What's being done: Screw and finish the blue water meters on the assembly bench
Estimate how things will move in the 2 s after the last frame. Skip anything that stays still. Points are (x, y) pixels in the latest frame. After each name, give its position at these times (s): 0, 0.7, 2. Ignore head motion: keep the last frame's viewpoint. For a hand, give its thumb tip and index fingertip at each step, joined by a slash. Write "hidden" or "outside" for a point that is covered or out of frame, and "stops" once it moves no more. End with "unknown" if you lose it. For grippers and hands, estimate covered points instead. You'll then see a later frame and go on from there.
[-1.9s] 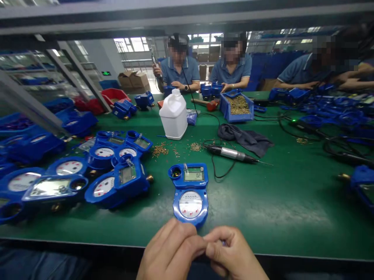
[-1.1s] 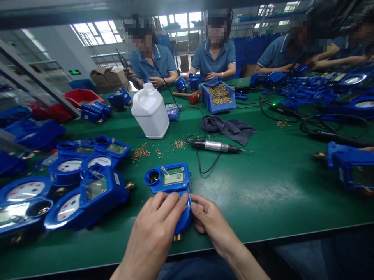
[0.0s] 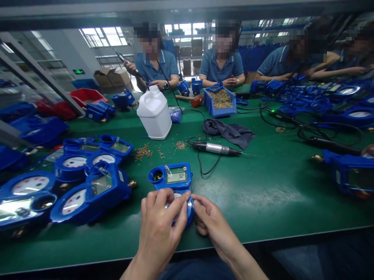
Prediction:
left hand: (183, 205)/(190, 192) (179, 223)/(187, 212) (162, 200)/(154, 190)
right hand: (195, 201)/(189, 198) (210, 222)/(206, 229) (196, 206)/(185, 198)

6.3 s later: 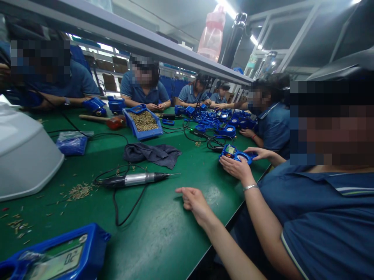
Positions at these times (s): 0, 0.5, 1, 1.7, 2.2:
right hand: (182, 186)/(178, 191) (149, 233)/(142, 240) (99, 279)/outside (91, 276)/outside (90, 275)/outside

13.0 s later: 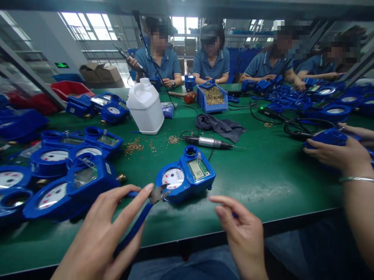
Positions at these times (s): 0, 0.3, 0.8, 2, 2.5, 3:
blue-handled cutting pliers: (144, 205) (154, 200) (159, 195) (159, 192) stops
left hand: (141, 221)/(155, 190) (152, 216)/(166, 191) (154, 207)/(171, 190) (142, 200)/(165, 191) (154, 200)/(172, 181) (153, 197)/(169, 185)
right hand: (211, 202)/(206, 196) (202, 186)/(208, 166) stops

